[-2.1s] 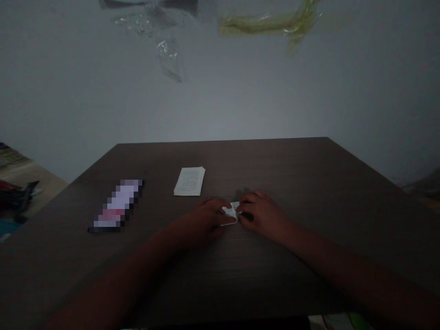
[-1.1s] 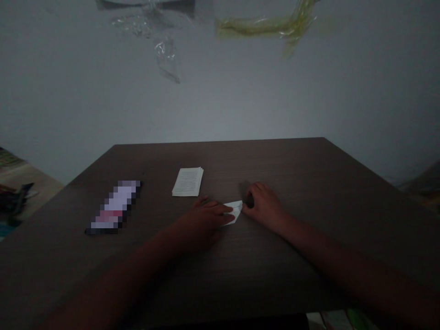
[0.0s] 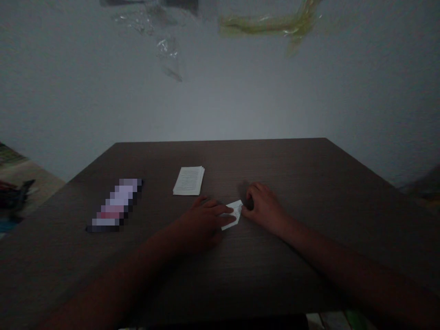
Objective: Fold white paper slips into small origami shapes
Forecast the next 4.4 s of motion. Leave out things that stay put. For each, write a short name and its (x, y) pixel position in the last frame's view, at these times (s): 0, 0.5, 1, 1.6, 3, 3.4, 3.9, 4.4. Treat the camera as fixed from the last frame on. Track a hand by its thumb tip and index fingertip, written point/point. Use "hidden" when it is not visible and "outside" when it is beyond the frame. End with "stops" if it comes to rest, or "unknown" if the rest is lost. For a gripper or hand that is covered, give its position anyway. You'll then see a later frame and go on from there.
left hand: (217, 232)/(235, 222) (216, 232)/(235, 221) (215, 231)/(235, 222) (214, 230)/(236, 223) (215, 230)/(234, 224) (217, 228)/(228, 222) (218, 225)/(228, 219) (216, 222)/(226, 221)
right hand: (243, 206)/(246, 202) (241, 210)/(244, 206) (240, 211)/(244, 207) (240, 215)/(242, 211) (242, 200)/(248, 199) (238, 217)/(229, 219) (241, 223)/(228, 220) (239, 225)/(227, 221)

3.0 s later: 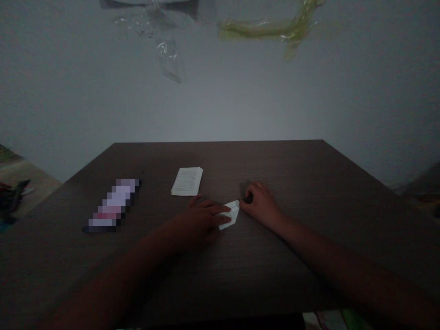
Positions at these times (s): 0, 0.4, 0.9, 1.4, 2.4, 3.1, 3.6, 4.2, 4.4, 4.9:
left hand: (213, 231)/(232, 225) (216, 229)/(226, 223) (216, 226)/(226, 220) (214, 223)/(224, 221) (215, 221)/(222, 222) (217, 220)/(221, 227) (209, 224)/(216, 232) (207, 222)/(213, 228) (209, 219)/(215, 225) (216, 216)/(222, 219)
right hand: (241, 201)/(246, 200) (236, 218)/(227, 219) (239, 224)/(226, 220) (237, 225)/(225, 222) (239, 227)/(229, 230) (239, 229)/(226, 230) (239, 231)/(222, 230) (239, 232)/(224, 232) (240, 231)/(227, 236) (236, 227)/(225, 231)

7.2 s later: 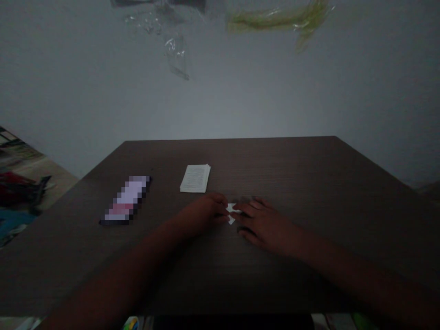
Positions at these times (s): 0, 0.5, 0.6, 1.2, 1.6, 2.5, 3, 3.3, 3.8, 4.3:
right hand: (239, 231)/(227, 219) (237, 232)/(225, 217) (237, 232)/(224, 217) (235, 232)/(226, 214) (235, 232)/(225, 215) (235, 232)/(223, 214) (235, 232)/(224, 215) (234, 232)/(225, 214) (231, 217)/(225, 217) (231, 216)/(224, 214)

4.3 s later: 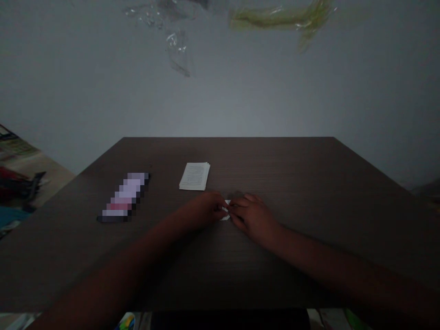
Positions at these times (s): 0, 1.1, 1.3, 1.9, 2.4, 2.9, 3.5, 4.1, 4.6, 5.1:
left hand: (223, 214)/(228, 215) (224, 218)/(228, 213) (226, 219)/(228, 213) (226, 219)/(228, 211) (217, 223)/(226, 215) (219, 213)/(220, 216) (220, 210)/(221, 210) (219, 211)/(224, 210) (220, 219)/(225, 212) (222, 217)/(224, 212)
right hand: (229, 214)/(222, 212) (239, 222)/(227, 222) (240, 222)/(230, 222) (245, 209)/(239, 206) (237, 221)/(225, 219) (239, 225)/(223, 222) (240, 224)/(225, 223) (240, 227)/(222, 223) (242, 222)/(225, 224) (241, 223)/(224, 222)

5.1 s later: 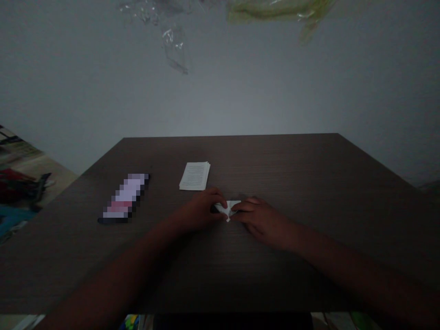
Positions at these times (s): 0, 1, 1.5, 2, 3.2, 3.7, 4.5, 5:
left hand: (223, 216)/(225, 212) (225, 216)/(226, 215) (225, 215)/(226, 216) (225, 215)/(227, 214) (212, 207)/(222, 211) (221, 209)/(223, 214) (221, 211)/(224, 214) (221, 213)/(226, 215)
right hand: (243, 222)/(226, 222) (241, 221)/(223, 212) (241, 220)/(224, 217) (240, 229)/(225, 224) (239, 229)/(223, 225) (239, 224)/(224, 217) (239, 224)/(223, 213) (238, 224)/(220, 212)

